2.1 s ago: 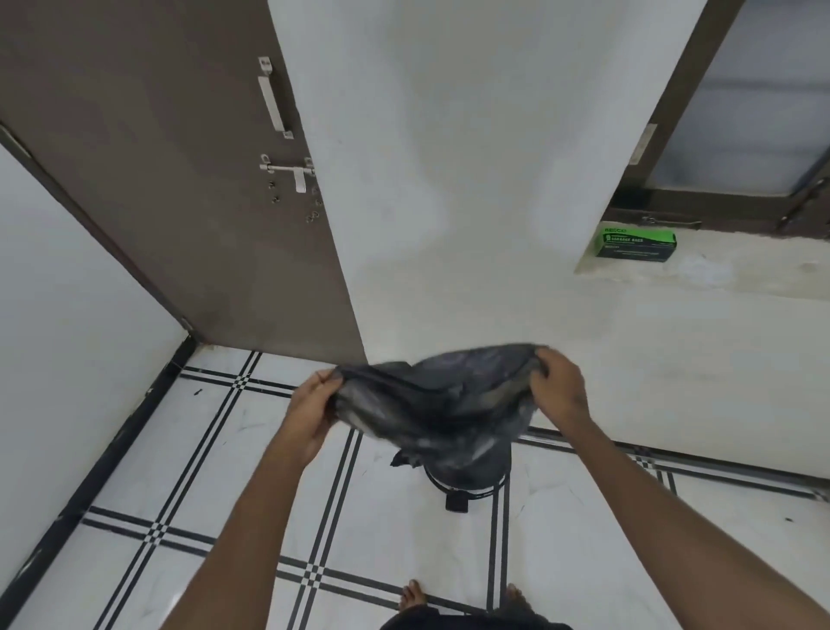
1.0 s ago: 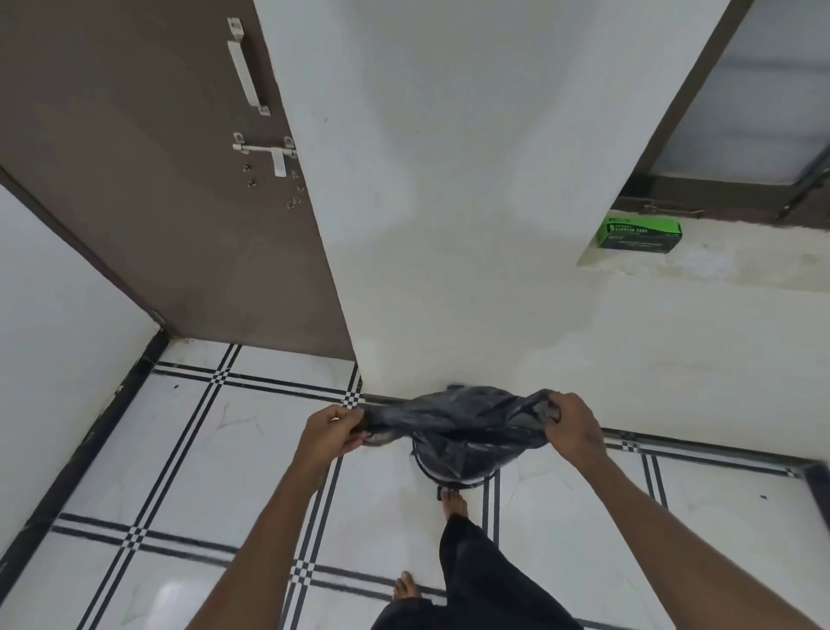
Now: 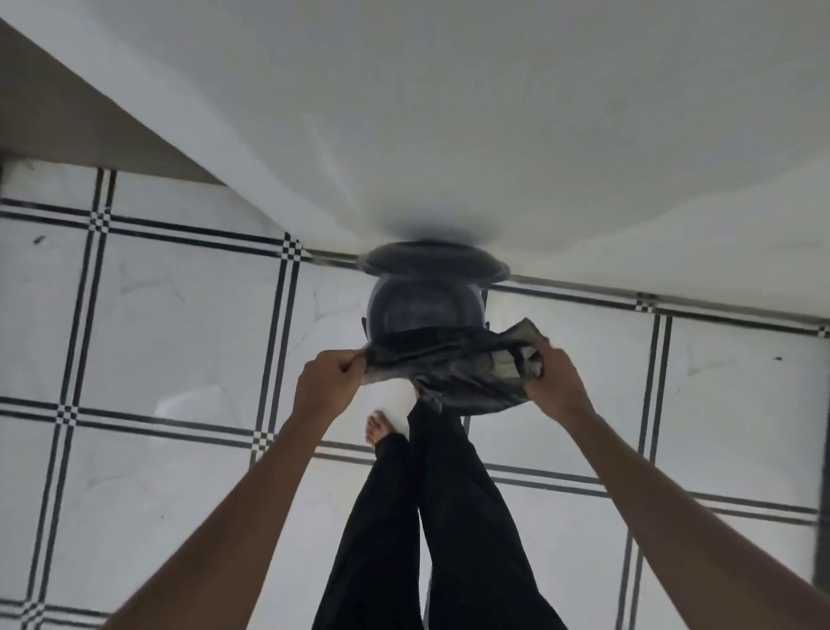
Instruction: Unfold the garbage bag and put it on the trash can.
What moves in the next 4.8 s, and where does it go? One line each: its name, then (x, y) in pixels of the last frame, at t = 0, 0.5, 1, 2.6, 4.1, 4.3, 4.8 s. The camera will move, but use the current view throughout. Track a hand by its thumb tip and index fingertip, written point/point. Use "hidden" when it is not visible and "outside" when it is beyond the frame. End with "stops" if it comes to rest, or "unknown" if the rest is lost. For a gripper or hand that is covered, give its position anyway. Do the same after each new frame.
black garbage bag: (454, 364) (435, 355) (424, 352) (425, 325) (425, 335) stops
left hand: (357, 355)/(364, 371) (365, 353)/(370, 358) (344, 341)/(343, 328) (375, 341)/(366, 332) (372, 362)/(373, 372) (365, 373)/(367, 373) (369, 387)/(373, 376)
right hand: (532, 382)/(522, 342) (489, 368)/(488, 341) (484, 362)/(480, 327) (475, 366)/(483, 337) (471, 394)/(461, 382) (473, 386)/(464, 378) (486, 356)/(462, 361)

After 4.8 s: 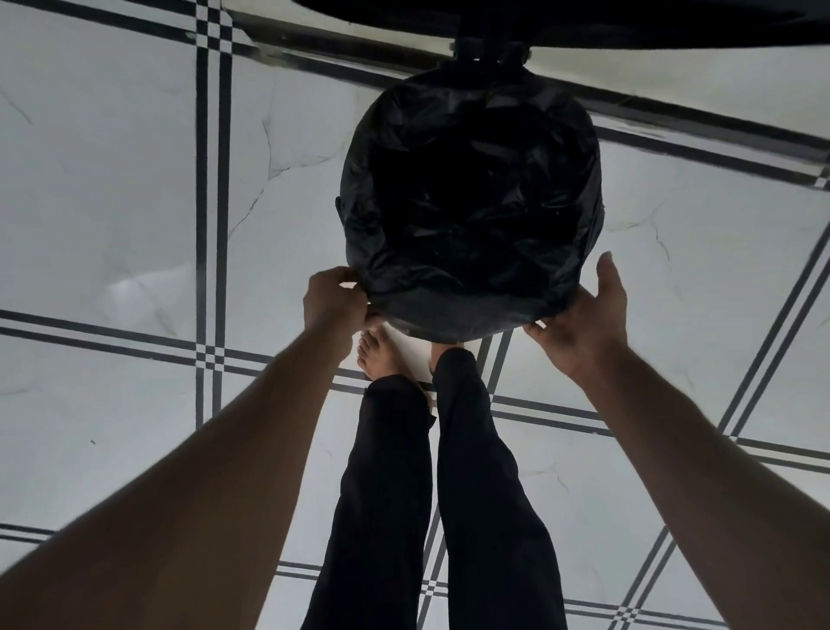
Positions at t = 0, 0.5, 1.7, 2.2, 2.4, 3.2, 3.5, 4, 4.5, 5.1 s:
black garbage bag: (472, 201) (477, 204) (502, 208) (498, 205) (487, 207) (498, 230) (507, 219) (478, 218) (461, 205) (474, 201)
left hand: (359, 299)/(367, 280) (337, 276)/(394, 293) (354, 261)/(379, 274) (374, 257)/(362, 265) (370, 258)/(366, 264) (373, 260)/(374, 262) (314, 198)/(314, 219) (418, 172)/(396, 153) (365, 85)/(355, 105) (385, 69)/(397, 98)
right hand: (602, 255)/(540, 262) (610, 275)/(542, 270) (432, 196)/(453, 186) (429, 272)/(462, 247) (442, 253)/(454, 223) (438, 205)/(455, 191) (438, 205)/(451, 207) (490, 167)/(477, 94) (523, 112)/(518, 65) (589, 109)/(571, 104)

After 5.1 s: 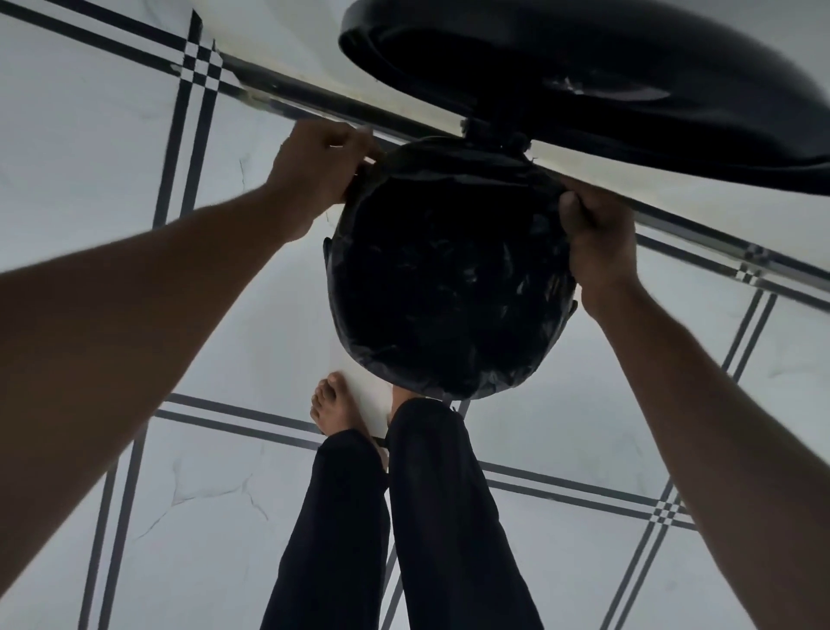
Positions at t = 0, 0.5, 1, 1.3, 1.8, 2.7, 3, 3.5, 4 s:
left hand: (375, 134)/(385, 162) (378, 168)/(388, 189) (356, 186)/(372, 209) (338, 195)/(355, 200) (324, 315)/(359, 333) (307, 293)/(345, 305) (318, 288)/(324, 286) (342, 242)/(355, 232) (334, 219)/(346, 212)
right hand: (561, 196)/(545, 188) (569, 214)/(569, 218) (571, 282)/(562, 280) (637, 284)/(594, 305) (609, 368)/(529, 344) (591, 367)/(535, 360) (566, 334)/(563, 329) (579, 285)/(573, 283) (588, 244)/(593, 248)

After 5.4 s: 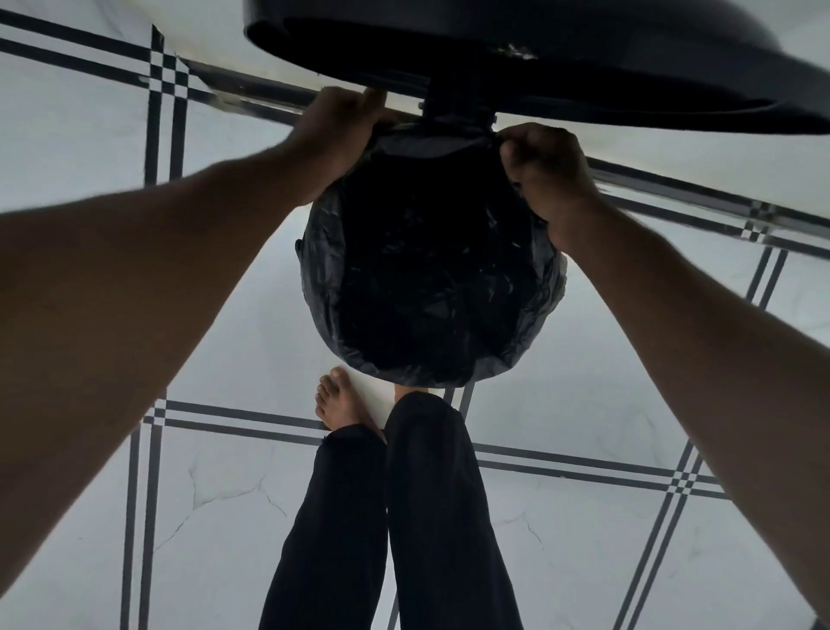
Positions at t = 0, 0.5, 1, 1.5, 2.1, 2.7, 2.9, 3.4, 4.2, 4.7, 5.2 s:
left hand: (314, 362)/(301, 343) (305, 182)/(317, 172) (304, 236)/(302, 221) (317, 213)/(316, 221) (321, 213)/(316, 220) (308, 214)/(310, 221) (279, 260)/(282, 260) (320, 331)/(340, 332) (304, 292)/(296, 287) (305, 245)/(313, 212) (307, 196)/(320, 222)
right hand: (507, 145)/(490, 139) (499, 148)/(498, 147) (502, 252)/(495, 213) (386, 260)/(399, 220) (402, 250)/(414, 222) (407, 274)/(411, 258) (380, 307)/(389, 305) (553, 347)/(560, 344) (556, 315)/(555, 318) (560, 261)/(553, 280) (556, 243)/(536, 216)

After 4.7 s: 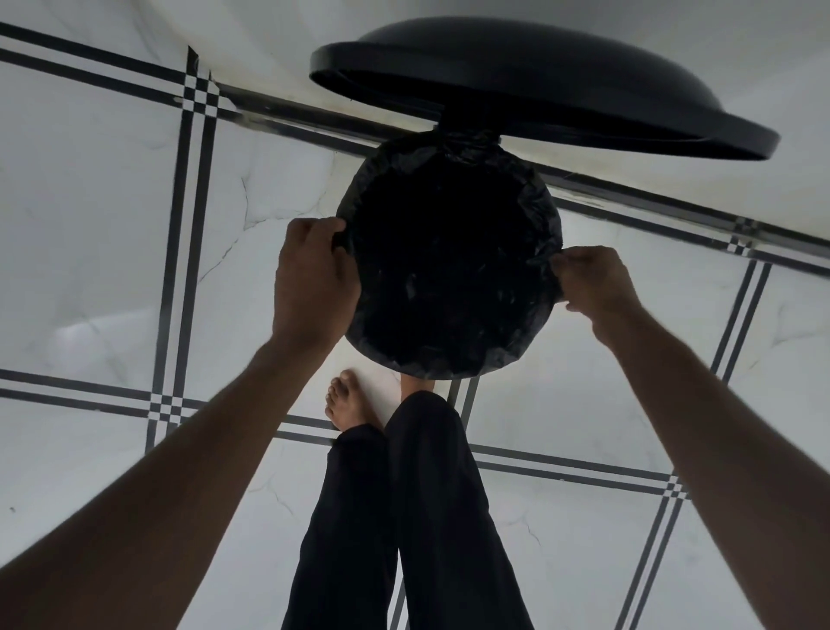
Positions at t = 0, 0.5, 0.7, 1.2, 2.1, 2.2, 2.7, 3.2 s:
left hand: (334, 246)/(340, 218) (336, 204)/(345, 227) (342, 193)/(352, 208) (360, 149)/(377, 150) (348, 366)/(333, 351) (340, 362)/(326, 349) (285, 269)/(294, 249) (310, 294)/(322, 277)
right hand: (558, 265)/(552, 283) (554, 250)/(536, 225) (556, 254)/(534, 232) (539, 228)/(519, 177) (511, 161)/(503, 174) (509, 164)/(501, 164) (575, 263)/(566, 245) (574, 297)/(558, 295)

